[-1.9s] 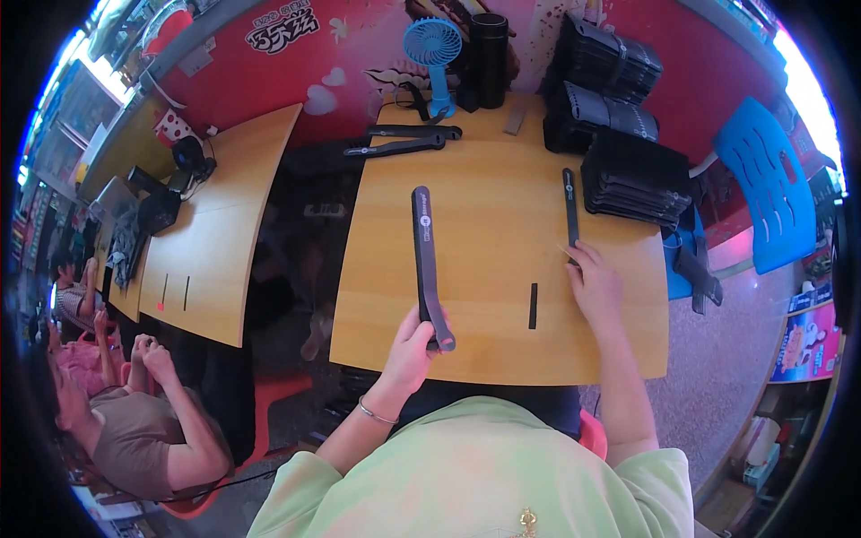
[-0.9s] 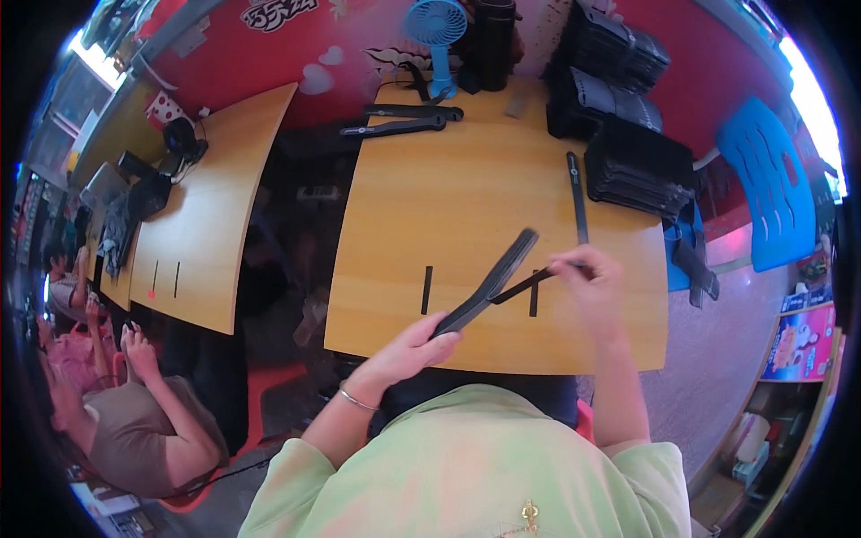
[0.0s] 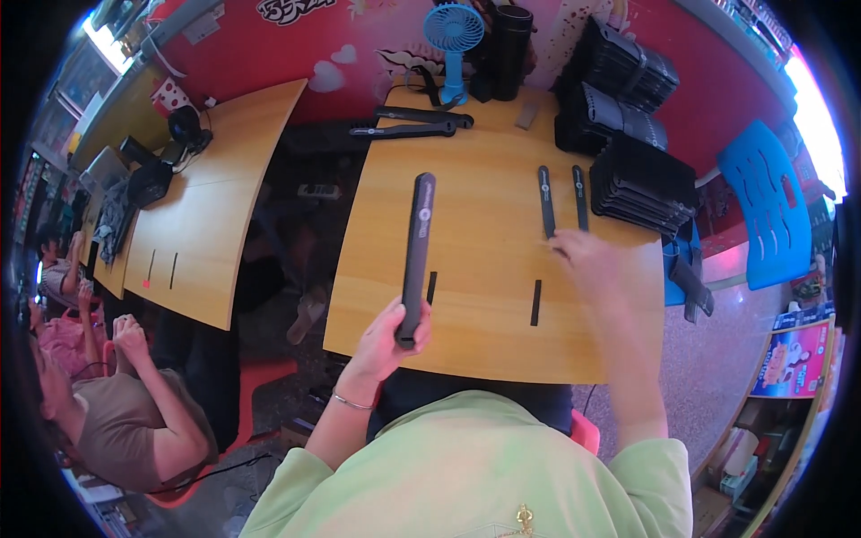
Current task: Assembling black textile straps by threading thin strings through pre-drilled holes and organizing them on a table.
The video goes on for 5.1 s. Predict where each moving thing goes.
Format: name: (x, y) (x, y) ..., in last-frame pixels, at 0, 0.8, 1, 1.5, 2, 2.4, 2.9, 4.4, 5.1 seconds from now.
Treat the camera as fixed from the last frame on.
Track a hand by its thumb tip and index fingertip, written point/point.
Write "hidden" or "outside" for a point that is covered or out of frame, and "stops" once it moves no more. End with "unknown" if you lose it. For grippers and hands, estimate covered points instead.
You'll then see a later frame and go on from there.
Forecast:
stack of black logo straps: (416, 260) (429, 254) (435, 256) (410, 247) (384, 257) (369, 277) (367, 296) (392, 243) (411, 238)
thin wooden pick: (548, 243) (553, 239) (556, 236) (487, 304) (476, 306) (475, 302) (471, 299) (454, 283) (464, 289)
left hand: (404, 301)/(427, 308) (448, 306)/(462, 292) (455, 307)/(469, 291) (455, 288)/(455, 264) (456, 293)/(441, 267) (459, 295)/(438, 269) (458, 297)/(434, 277) (449, 284)/(436, 259) (470, 302)/(445, 244)
right hand: (562, 246)/(561, 238) (561, 256)/(567, 240) (565, 255)/(570, 237) (517, 314)/(505, 289) (504, 320)/(492, 296) (503, 319)/(492, 292) (502, 316)/(491, 292) (478, 297)/(473, 281) (493, 298)/(485, 283)

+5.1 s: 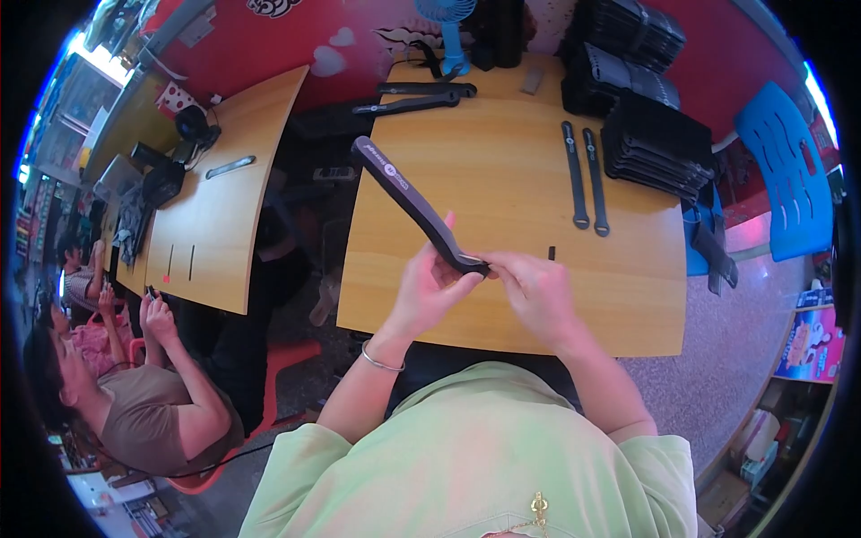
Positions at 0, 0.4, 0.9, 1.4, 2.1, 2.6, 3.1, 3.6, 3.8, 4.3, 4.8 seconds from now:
stack of black logo straps: (416, 208) (414, 219) (440, 221) (470, 229) (494, 240) (491, 273) (411, 293) (406, 248) (406, 236) (396, 230) (362, 237)
thin wooden pick: (472, 258) (470, 260) (488, 267) (495, 284) (574, 208) (622, 158) (646, 55) (535, 209) (542, 210) (561, 219) (581, 230)
black logo strap: hidden hidden (445, 234) (474, 232) (497, 267) (556, 222) (555, 127) (530, 160) (541, 169) (556, 171) (557, 176)
left hand: (479, 272)/(452, 213) (477, 287)/(468, 239) (461, 283)/(466, 270) (472, 262)/(478, 278) (483, 279)/(492, 294) (461, 313)/(468, 325) (393, 335)/(401, 343) (398, 283)/(419, 296) (400, 265)/(424, 279) (399, 254)/(418, 263) (371, 257)/(385, 259)
right hand: (503, 267)/(493, 251) (510, 268)/(494, 252) (530, 278)/(513, 260) (495, 302)/(494, 268) (527, 252)/(519, 252) (599, 171)/(588, 172) (621, 67)/(617, 65) (547, 208)/(546, 194) (548, 224)/(553, 202) (559, 222)/(564, 202) (596, 231)/(592, 224)

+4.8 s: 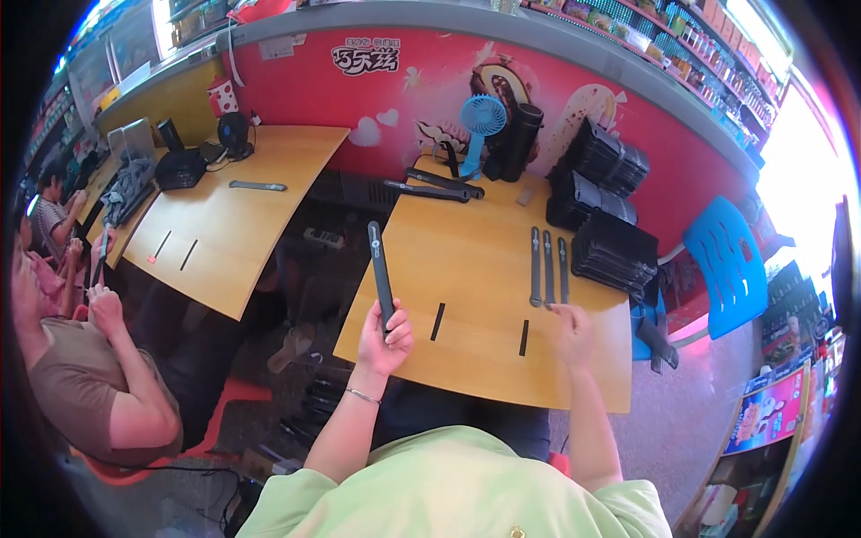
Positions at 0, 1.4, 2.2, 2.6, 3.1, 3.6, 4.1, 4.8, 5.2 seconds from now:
stack of black logo straps: (382, 278) (380, 284) (377, 282) (381, 285) (379, 286) (370, 291) (368, 292) (363, 320) (373, 343)
thin wooden pick: (549, 308) (619, 359) (686, 372) (721, 377) (451, 343) (429, 338) stops
left hand: (382, 298)/(398, 300) (382, 300)/(400, 295) (382, 303)/(401, 295) (388, 305)/(406, 298) (401, 313)/(410, 297) (412, 320)/(410, 299) (415, 322)/(410, 303) (424, 326)/(414, 304) (422, 320)/(414, 306)
right hand: (561, 308)/(558, 305) (609, 347)/(612, 334) (586, 344)/(585, 333) (695, 357)/(690, 348) (472, 352)/(463, 341) (451, 357)/(440, 335) (452, 359)/(441, 336) (453, 352)/(444, 334) (443, 349)/(428, 341)

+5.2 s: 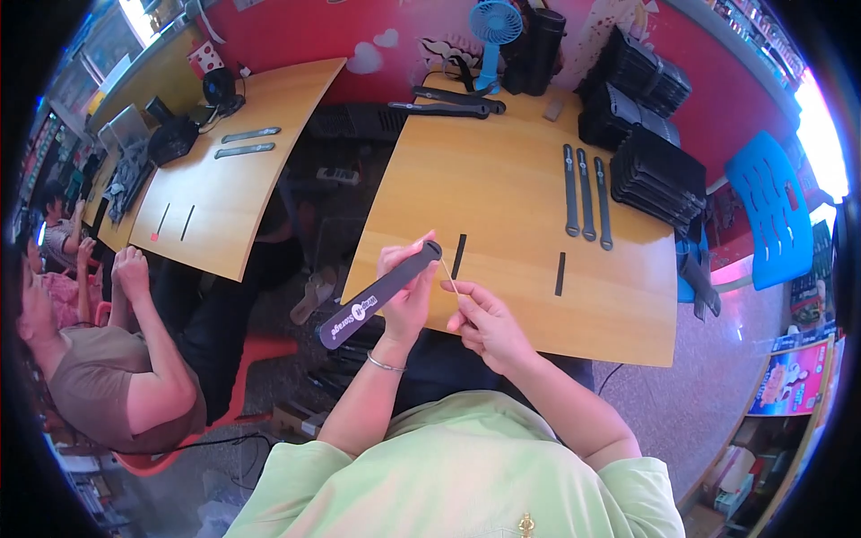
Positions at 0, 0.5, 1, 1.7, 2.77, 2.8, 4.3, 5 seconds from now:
stack of black logo straps: (381, 292) (368, 284) (379, 288) (373, 276) (399, 229) (402, 229) (447, 225) (495, 246)
thin wooden pick: (449, 277) (451, 269) (453, 270) (454, 269) (453, 273) (455, 274) (463, 231) (636, 72)
black logo strap: hidden hidden hidden hidden hidden hidden (453, 239) (581, 138)
left hand: (438, 258)/(427, 243) (437, 258)/(423, 240) (438, 259)/(427, 242) (440, 259)/(430, 241) (465, 278)/(445, 229) (466, 279)/(447, 230) (448, 261)/(462, 253) (473, 288)/(483, 292)
right hand: (466, 292)/(449, 282) (470, 288)/(458, 271) (468, 288)/(454, 276) (468, 280)/(453, 273) (479, 276)/(472, 268) (480, 276)/(472, 268) (472, 248)/(469, 238) (620, 84)/(621, 90)

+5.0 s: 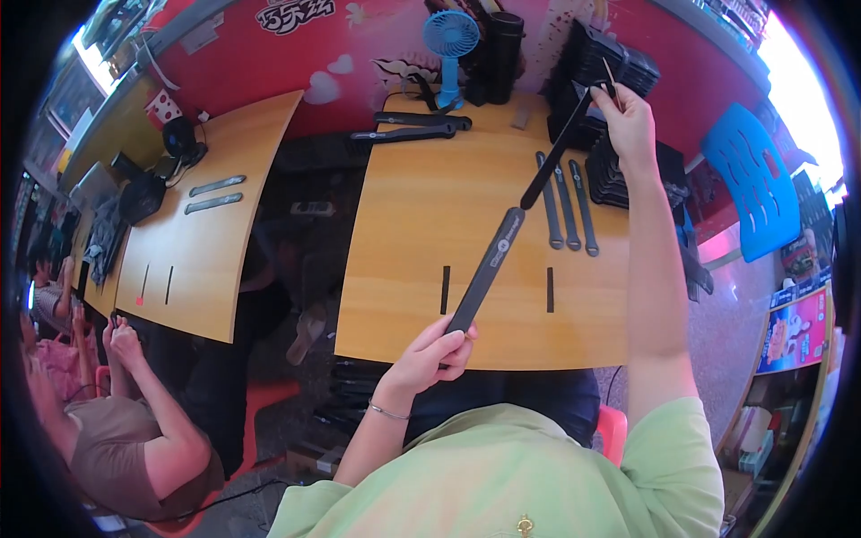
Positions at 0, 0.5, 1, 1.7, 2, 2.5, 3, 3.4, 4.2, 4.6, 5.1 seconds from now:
stack of black logo straps: (483, 280) (435, 263) (410, 260) (407, 262) (408, 261) (393, 271) (381, 279) (376, 284) (363, 302) (368, 300) (381, 302)
thin wooden pick: (608, 71) (562, 155) (513, 234) (535, 220) (534, 227) (499, 266) (451, 315) (453, 312) (446, 304) (459, 315) (453, 301)
black logo strap: (557, 149) (534, 174) (511, 198) (528, 191) (529, 193) (536, 198) stops
left hand: (466, 325)/(476, 328) (421, 297)/(453, 303) (408, 294)/(436, 284) (421, 295)/(436, 273) (432, 303)/(442, 277) (432, 305)/(437, 281) (441, 304)/(434, 280) (443, 305)/(431, 282) (443, 304)/(426, 285) (446, 306)/(430, 286) (456, 310)/(442, 286)
right hand: (593, 87)/(594, 92) (580, 84)/(588, 80) (522, 244)/(525, 228) (540, 235)/(543, 215) (538, 236)/(539, 218) (529, 256)/(521, 240) (484, 331)/(472, 303) (489, 332)/(470, 307) (471, 327)/(459, 304) (477, 321)/(467, 306) (469, 314)/(468, 296)

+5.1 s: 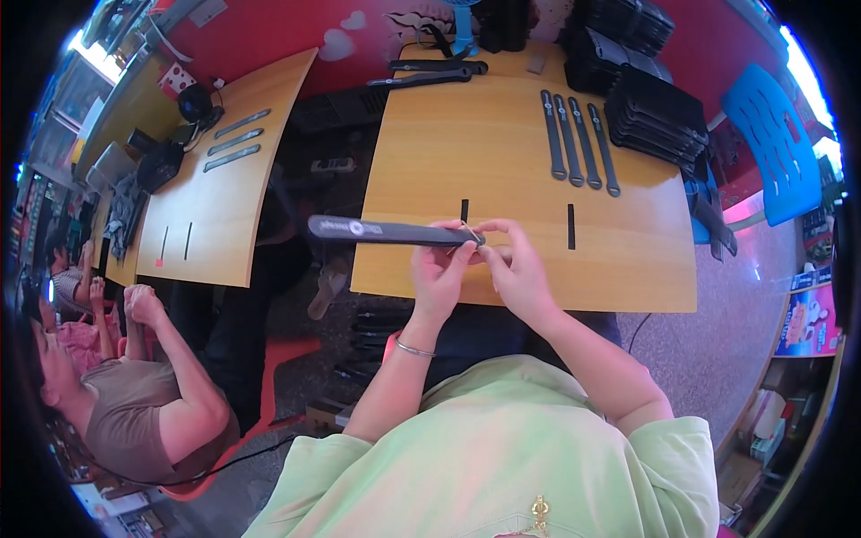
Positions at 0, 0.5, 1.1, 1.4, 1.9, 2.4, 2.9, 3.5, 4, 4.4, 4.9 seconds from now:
stack of black logo straps: (397, 233) (402, 203) (433, 190) (437, 196) (519, 220) (488, 196) (455, 203) (492, 198) (501, 220) (450, 208) (447, 211)
thin wooden pick: (471, 233) (477, 239) (484, 246) (488, 250) (543, 191) hidden hidden hidden (595, 99) (563, 123) (528, 150)
black logo strap: hidden hidden hidden hidden (524, 237) (488, 228) (457, 209) (508, 218) (559, 93) (516, 107) (528, 124)
left hand: (474, 241)/(459, 217) (477, 243)/(454, 225) (494, 257)/(477, 234) (494, 259)/(479, 236) (504, 292)/(499, 272) (481, 243)/(484, 245) (466, 239)/(482, 227) (491, 249)/(502, 247) (489, 255)/(502, 260) (453, 235)/(476, 230) (454, 234)/(479, 219)
right hand: (487, 245)/(486, 228) (491, 246)/(483, 233) (504, 254)/(493, 248) (511, 257)/(500, 250) (568, 212)/(555, 197) (556, 270)/(549, 234) (518, 278)/(512, 226) (522, 197)/(517, 199) (591, 20)/(587, 26) (541, 130)/(530, 123) (541, 166)/(543, 153)

